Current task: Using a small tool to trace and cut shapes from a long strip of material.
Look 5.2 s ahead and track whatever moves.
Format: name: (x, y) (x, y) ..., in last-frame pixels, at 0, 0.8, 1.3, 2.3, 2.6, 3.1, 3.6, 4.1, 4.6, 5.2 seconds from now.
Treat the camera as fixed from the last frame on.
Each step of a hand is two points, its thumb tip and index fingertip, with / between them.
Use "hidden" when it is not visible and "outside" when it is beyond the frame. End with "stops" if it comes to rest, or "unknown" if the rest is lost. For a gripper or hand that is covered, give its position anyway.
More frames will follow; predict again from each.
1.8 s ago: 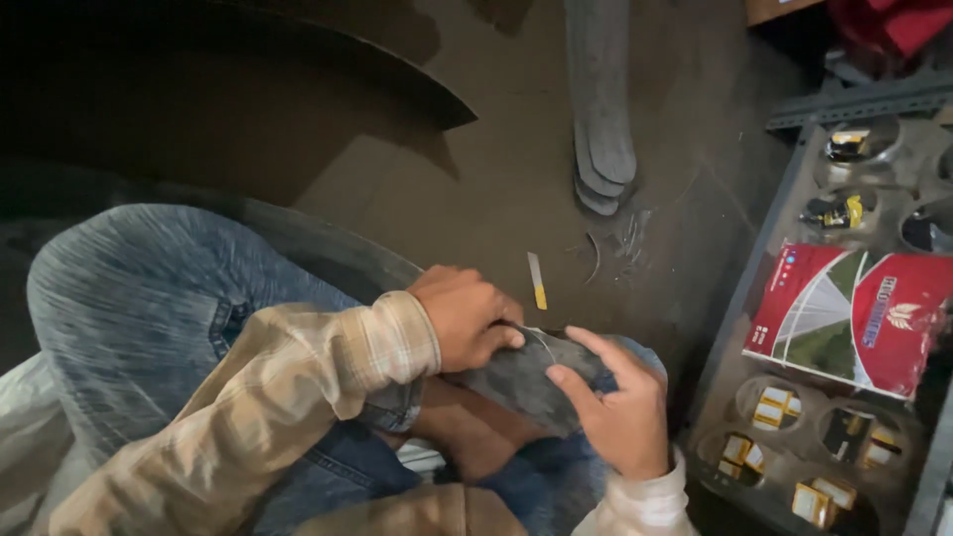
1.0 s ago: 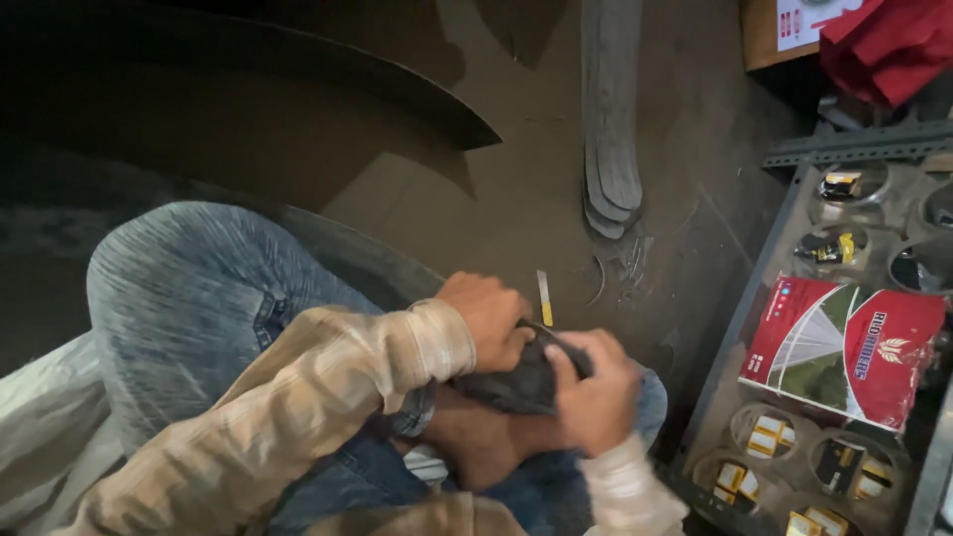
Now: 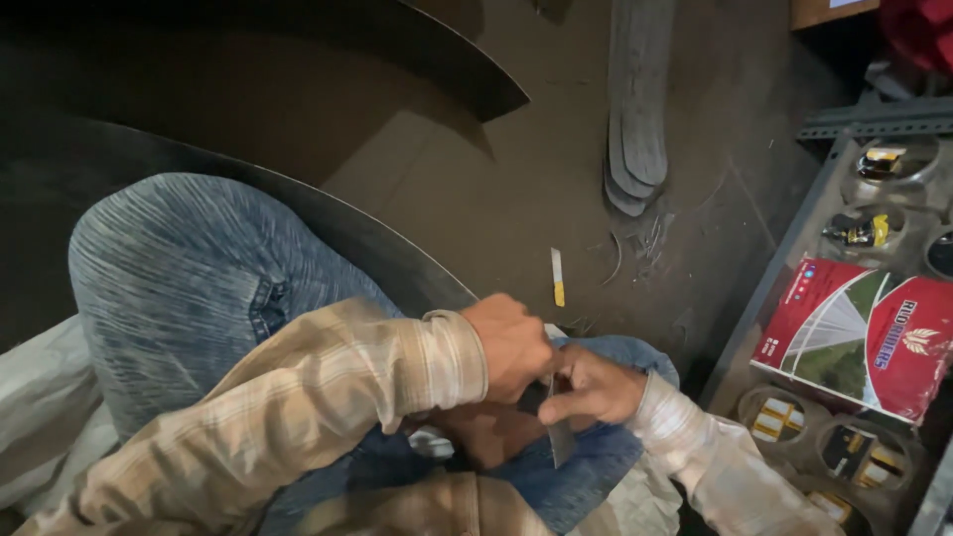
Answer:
long grey strip of sheet material: (380, 261) (405, 246) (536, 339) (562, 289) (579, 278) (578, 279) (572, 269) (581, 295) (568, 309) (551, 312)
left hand: (526, 380)/(544, 371) (592, 307)/(557, 288) (585, 357)/(588, 328) (602, 275)/(596, 261) (611, 274)/(602, 257) (620, 267)/(606, 248) (619, 258)/(603, 241) (617, 279)/(605, 264) (627, 281)/(609, 269) (606, 293)/(590, 279)
right hand: (548, 420)/(520, 395) (601, 380)/(592, 393) (628, 323)/(601, 298) (585, 291)/(614, 270) (584, 296)/(612, 293) (580, 297)/(626, 288) (605, 292)/(635, 288) (620, 288)/(653, 268) (622, 295)/(716, 265) (610, 297)/(644, 279)

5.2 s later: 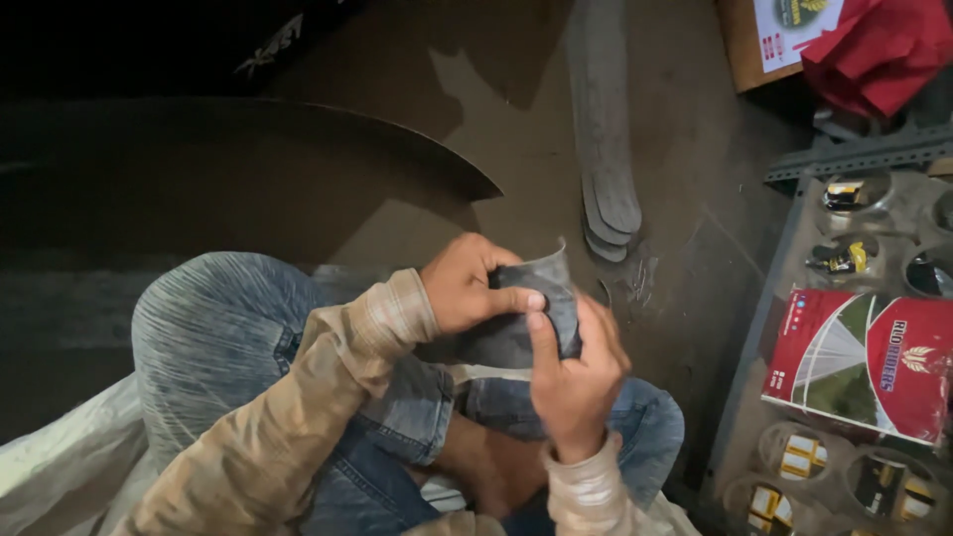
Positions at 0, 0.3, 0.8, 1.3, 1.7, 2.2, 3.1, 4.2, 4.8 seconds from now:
long grey strip of sheet material: (499, 335) (504, 343) (482, 349) (506, 336) (491, 344) (469, 337) (456, 335) (456, 350) (467, 364)
left hand: (538, 310)/(529, 303) (539, 316)/(526, 309) (535, 307)/(517, 294) (543, 313)/(521, 297) (538, 324)/(534, 314) (536, 299)/(530, 294) (536, 293)/(502, 294) (532, 297)/(548, 298) (539, 309)/(551, 310)
right hand: (545, 314)/(570, 295) (596, 312)/(610, 264) (543, 304)/(548, 309) (623, 326)/(603, 307) (554, 357)/(553, 308) (531, 358)/(556, 308) (514, 362)/(494, 330) (519, 387)/(491, 333) (529, 384)/(492, 337)

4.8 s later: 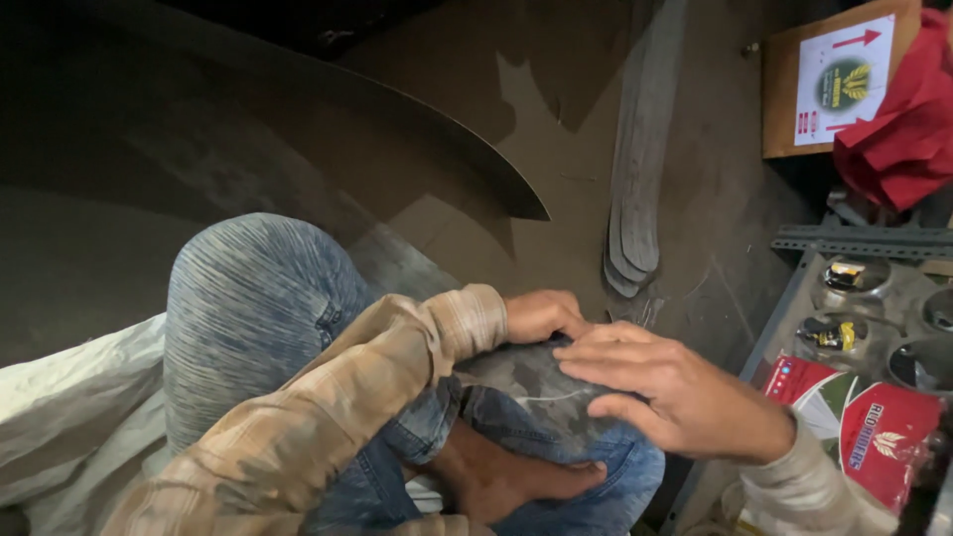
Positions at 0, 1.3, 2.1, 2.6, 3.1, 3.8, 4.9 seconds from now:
long grey strip of sheet material: (506, 372) (511, 370) (417, 285) (429, 293) (406, 290) (406, 280) (440, 281)
left hand: (579, 335)/(588, 339) (612, 304)/(561, 329) (574, 383)/(559, 349) (552, 369)/(550, 362) (526, 389)/(549, 382) (526, 378)/(549, 368) (542, 396)/(571, 358)
right hand: (589, 414)/(563, 357) (555, 418)/(555, 391) (605, 362)/(612, 359) (577, 371)/(598, 347) (580, 386)/(577, 372) (605, 349)/(614, 335) (630, 356)/(635, 356)

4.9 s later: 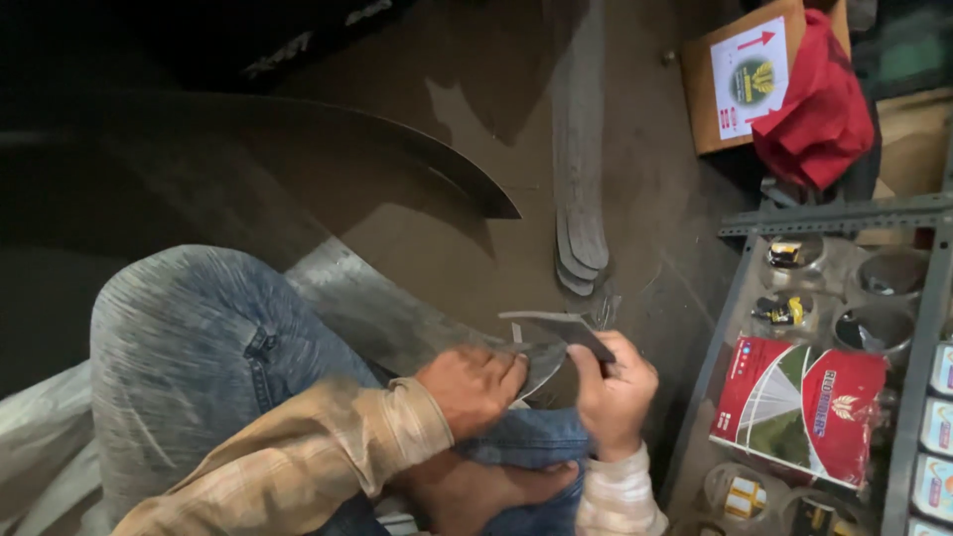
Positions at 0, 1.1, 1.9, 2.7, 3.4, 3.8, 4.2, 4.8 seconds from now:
long grey strip of sheet material: (380, 310) (416, 311) (378, 299) (347, 325) (360, 319) (360, 317) stops
small blade with yellow grip: (517, 335) hidden (529, 367) (526, 347) (528, 346) (511, 328) (492, 330) (530, 350)
grey offcut piece: (573, 332) (531, 265) hidden hidden hidden hidden hidden hidden
left hand: (499, 400)/(518, 358) (509, 400)/(533, 358) (510, 351)/(485, 319) (465, 345)/(463, 334) (477, 330)/(464, 330) (475, 327)/(462, 329) (470, 326)/(462, 326) (491, 344)/(471, 327)
right hand: (571, 345)/(576, 343) (543, 317)/(532, 324) (532, 375)/(542, 370) (522, 380)/(530, 351) (525, 364)/(528, 352) (509, 363)/(519, 342) (485, 364)/(502, 337) (527, 367)/(529, 356)

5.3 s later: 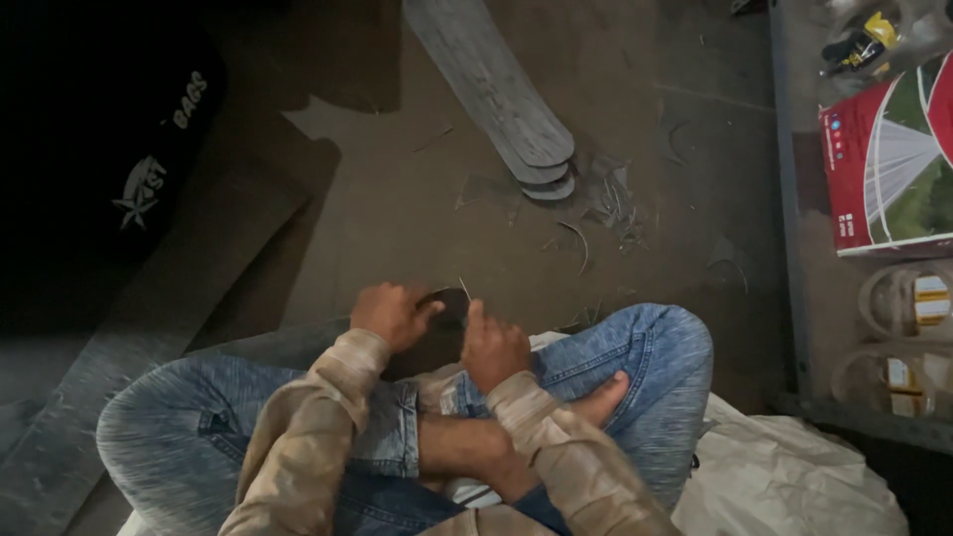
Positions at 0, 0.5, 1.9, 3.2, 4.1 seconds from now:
long grey strip of sheet material: (283, 345) (329, 296) (597, 283) (560, 220) (510, 264)
small blade with yellow grip: (466, 293) hidden hidden (787, 160) (700, 287)
left hand: (441, 303)/(428, 294) (362, 256)/(349, 253) (562, 333)/(527, 249) (569, 223)/(517, 220) (560, 223)/(499, 212)
right hand: (474, 326)/(479, 301) (480, 341)/(485, 320) (756, 303)/(753, 290) (797, 227)/(807, 176) (672, 267)/(654, 253)

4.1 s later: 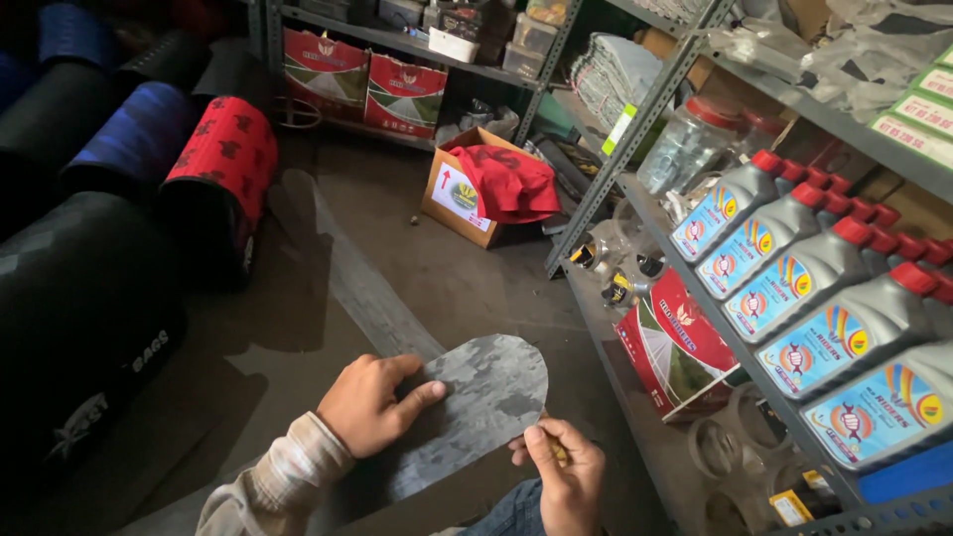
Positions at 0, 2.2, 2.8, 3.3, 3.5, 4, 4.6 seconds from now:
long grey strip of sheet material: (424, 432) (308, 304) (291, 478) outside outside outside outside
small blade with yellow grip: (555, 447) outside (542, 471) (534, 439) (513, 448) (467, 473) (427, 497)
left hand: (441, 389)/(413, 392) (448, 379)/(421, 409) (288, 441)/(249, 438) (278, 529)/(268, 497) outside/(364, 511) outside/(379, 491) outside/(383, 484)
right hand: (533, 433)/(524, 428) outside (541, 489)/(548, 469) (533, 450)/(528, 459) (505, 451)/(518, 462) (463, 474)/(478, 477) (401, 519)/(427, 511)

